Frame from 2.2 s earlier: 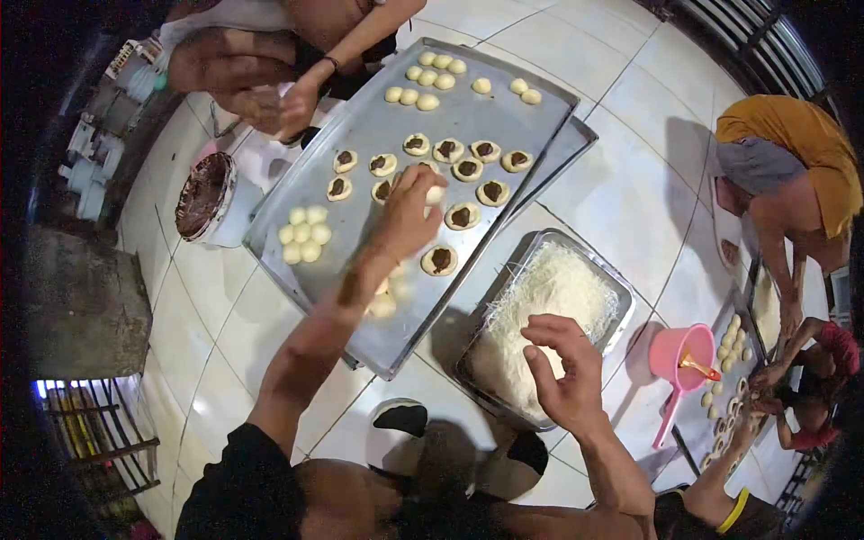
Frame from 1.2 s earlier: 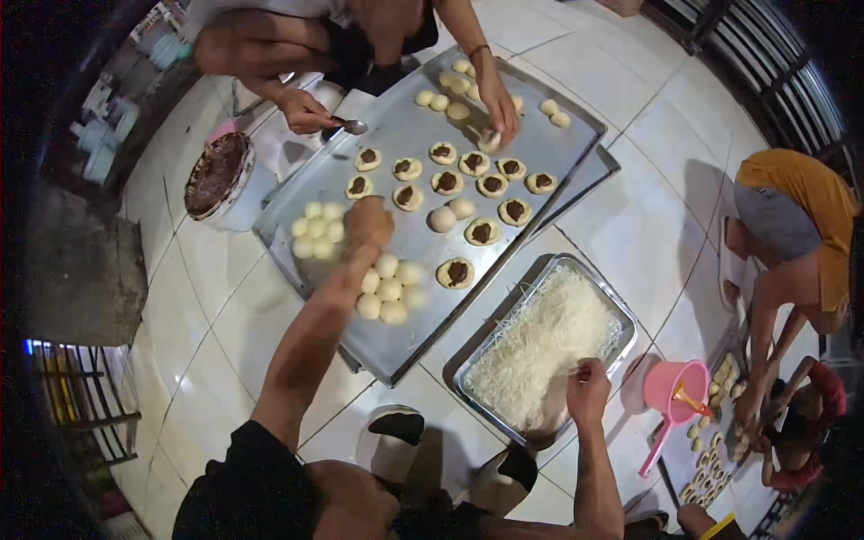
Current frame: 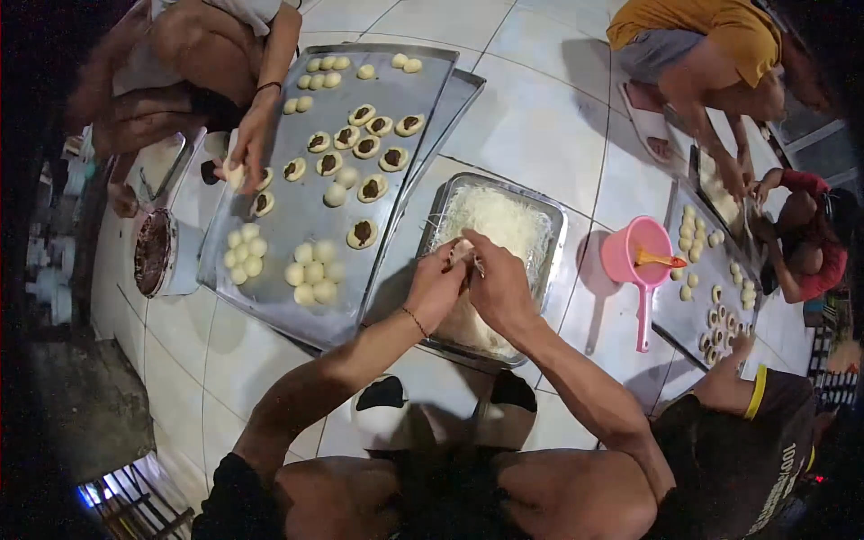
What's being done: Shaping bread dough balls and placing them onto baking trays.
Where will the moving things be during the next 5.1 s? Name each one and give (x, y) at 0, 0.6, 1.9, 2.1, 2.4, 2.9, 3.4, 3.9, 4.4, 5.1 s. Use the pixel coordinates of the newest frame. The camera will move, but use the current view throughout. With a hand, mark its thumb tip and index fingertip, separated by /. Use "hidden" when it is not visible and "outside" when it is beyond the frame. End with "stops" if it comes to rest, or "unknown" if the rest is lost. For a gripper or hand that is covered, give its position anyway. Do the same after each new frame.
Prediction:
chocolate-filled dough piece: (462, 251) (466, 255) (459, 261) (448, 269) (422, 281) (326, 209) (321, 209) stops
chocolate-filled dough piece: (329, 163) (329, 163) (329, 163) (329, 163) (329, 163) (329, 163) (329, 163) (329, 163) (317, 140) (466, 245)
left hand: (460, 255)/(465, 242) (456, 272)/(465, 243) (457, 269)/(466, 253) (446, 263)/(461, 256) (427, 270)/(447, 265) (338, 217)/(327, 200) (341, 209)/(327, 194) (300, 191)/(297, 189) (294, 144)/(308, 133) (466, 248)/(477, 245)
right hand: (477, 265)/(473, 248) (475, 276)/(470, 266) (479, 266)/(479, 260) (473, 272)/(468, 262) (447, 288)/(444, 276) (467, 276)/(458, 265) (469, 265)/(461, 258) (510, 282)/(506, 275) (515, 298)/(511, 290) (478, 263)/(474, 241)

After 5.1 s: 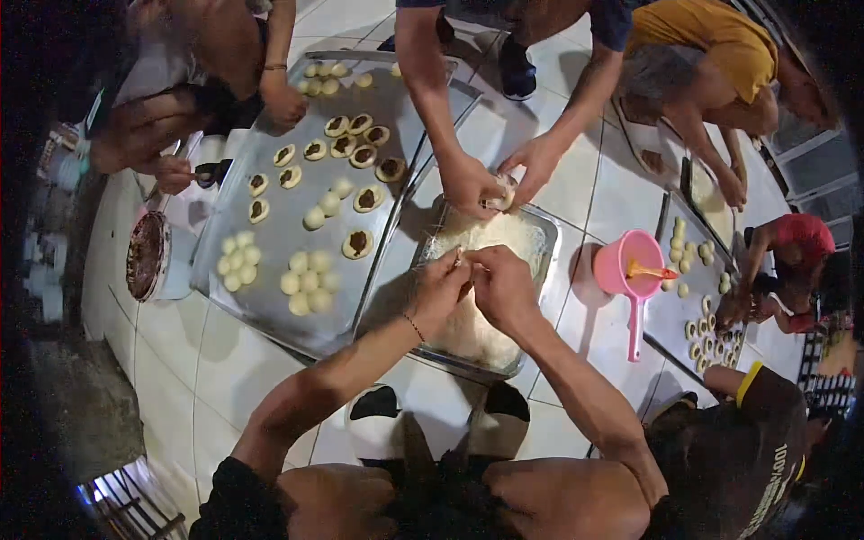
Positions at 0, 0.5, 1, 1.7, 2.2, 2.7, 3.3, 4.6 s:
chocolate-filled dough piece: (462, 258) (468, 273) (481, 263) (466, 261) (464, 272) (441, 283) (324, 192) (322, 185)
chocolate-filled dough piece: (356, 244) (356, 244) (356, 244) (356, 244) (356, 244) (356, 244) (356, 244) (403, 249)
left hand: (461, 261)/(472, 258) (463, 281)/(469, 251) (461, 270)/(472, 229) (464, 271)/(458, 236) (456, 260)/(471, 251) (423, 263)/(450, 270) (331, 198)/(325, 182) (385, 241)/(413, 238)
right hand: (474, 277)/(470, 254) (488, 284)/(480, 269) (489, 273)/(489, 267) (497, 276)/(492, 256) (487, 287)/(482, 278) (453, 288)/(447, 280) (457, 281)/(453, 258) (511, 295)/(506, 288)

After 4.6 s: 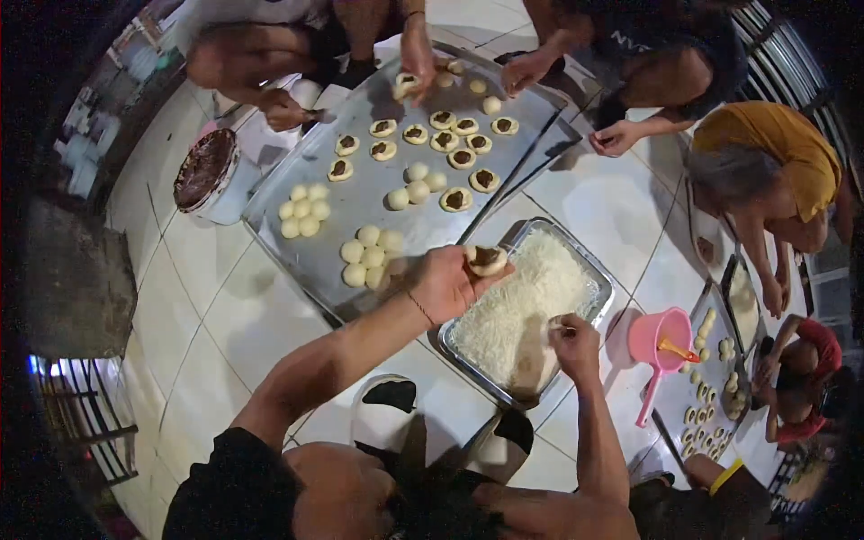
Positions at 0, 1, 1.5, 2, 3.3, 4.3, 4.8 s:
chocolate-filled dough piece: (486, 259) (531, 304) (543, 285) (543, 308) (400, 183) stops
chocolate-filled dough piece: (456, 200) (456, 200) (456, 200) (456, 200) (456, 200) (495, 251) (524, 285)
left hand: (469, 246)/(493, 252) (516, 311)/(536, 298) (536, 306)/(538, 268) (540, 309)/(545, 263) (401, 190)/(398, 176) (478, 230)/(490, 227) (522, 295)/(528, 282)
right hand: (555, 333)/(552, 326) (541, 322)/(544, 300) (540, 309)/(539, 297) (550, 312)/(550, 300) (548, 310)/(543, 297) (562, 323)/(562, 311) (539, 309)/(539, 284)

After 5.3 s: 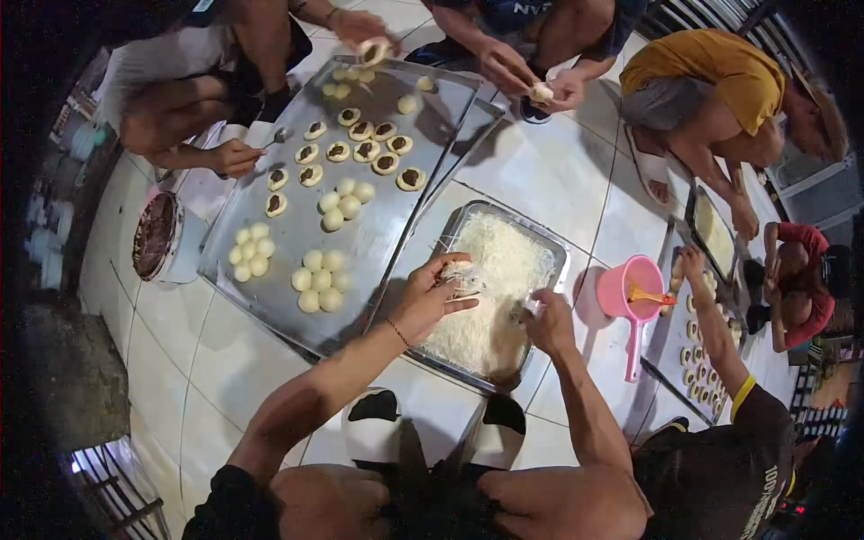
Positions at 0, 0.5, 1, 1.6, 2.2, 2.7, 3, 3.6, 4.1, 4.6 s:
chocolate-filled dough piece: (459, 277) (457, 277) (478, 285) (486, 277) (479, 276) (447, 305) (354, 230) stops
chocolate-filled dough piece: (311, 175) (311, 175) (311, 175) (311, 175) (311, 175) (311, 175) (311, 175) (311, 175) (353, 173) (462, 276)
left hand: (459, 285)/(467, 256) (453, 283)/(460, 251) (474, 291)/(487, 259) (478, 283)/(468, 232) (470, 290)/(475, 261) (442, 288)/(457, 295) (361, 238)/(352, 216) (306, 202)/(301, 198) (331, 177)/(340, 166) (442, 264)/(455, 259)
right hand: (522, 316)/(526, 297) (516, 289)/(530, 262) (489, 296)/(486, 275) (499, 285)/(498, 273) (497, 282)/(493, 272) (466, 311)/(461, 303) (472, 300)/(465, 291) (501, 311)/(503, 301) (501, 315)/(500, 301) (475, 288)/(471, 271)

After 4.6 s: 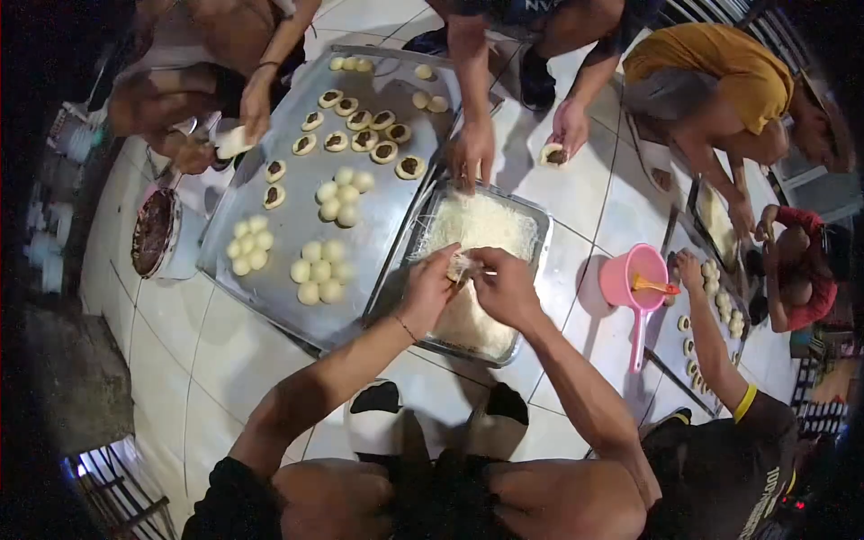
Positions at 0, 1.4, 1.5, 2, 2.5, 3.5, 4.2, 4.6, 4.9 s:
chocolate-filled dough piece: (462, 266) (467, 254) (473, 266) (473, 262) (431, 261) (364, 200) stops
chocolate-filled dough piece: (274, 196) (274, 196) (274, 196) (274, 196) (274, 196) (274, 196) (427, 230) (454, 252) (463, 259)
left hand: (441, 253)/(455, 249) (465, 265)/(463, 217) (461, 266)/(461, 226) (468, 272)/(474, 248) (418, 250)/(437, 264) (268, 217)/(260, 214) (393, 221)/(421, 223) (450, 258)/(457, 246) (449, 262)/(457, 241)
right hand: (475, 278)/(471, 261) (485, 272)/(482, 260) (483, 273)/(480, 260) (491, 268)/(491, 259) (446, 261)/(444, 252) (475, 243)/(475, 227) (502, 291)/(509, 284) (465, 265)/(463, 246) (478, 274)/(472, 252)

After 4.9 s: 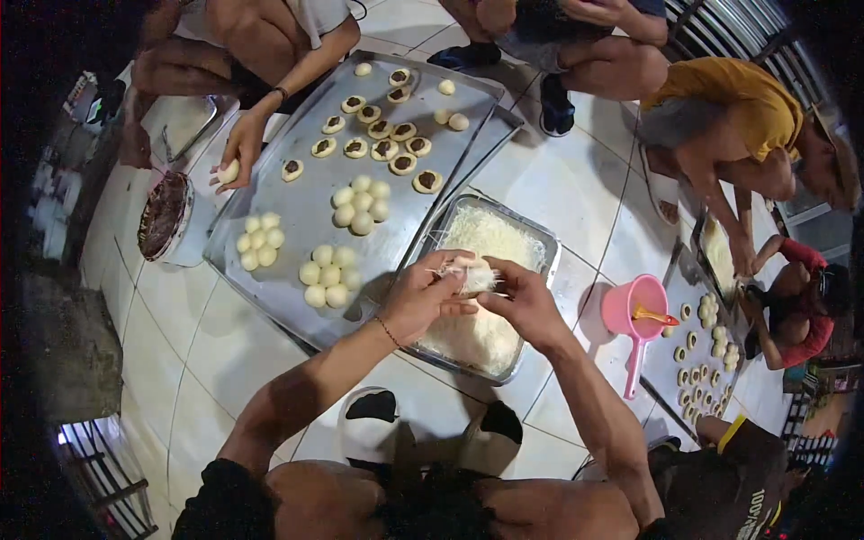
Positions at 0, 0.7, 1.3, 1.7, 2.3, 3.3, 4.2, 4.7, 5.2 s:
chocolate-filled dough piece: (474, 277) (464, 278) (473, 276) (475, 280) (383, 222) hidden (316, 181) stops
chocolate-filled dough piece: (292, 169) (292, 169) (292, 169) (292, 169) (292, 169) (332, 173) (468, 262) (478, 267) (477, 264)
left hand: (460, 279)/(470, 259) (463, 276)/(460, 233) (465, 283)/(473, 242) (467, 279)/(481, 254) (394, 231)/(398, 214) (315, 182)/(320, 170) (462, 270)/(465, 241) (466, 277)/(486, 226) (472, 273)/(469, 220)
right hand: (487, 293)/(484, 271) (485, 289)/(488, 269) (489, 284)/(492, 275) (498, 279)/(495, 266) (478, 293)/(476, 266) (517, 298)/(522, 274) (497, 290)/(495, 263) (491, 283)/(487, 261) (496, 271)/(492, 261)

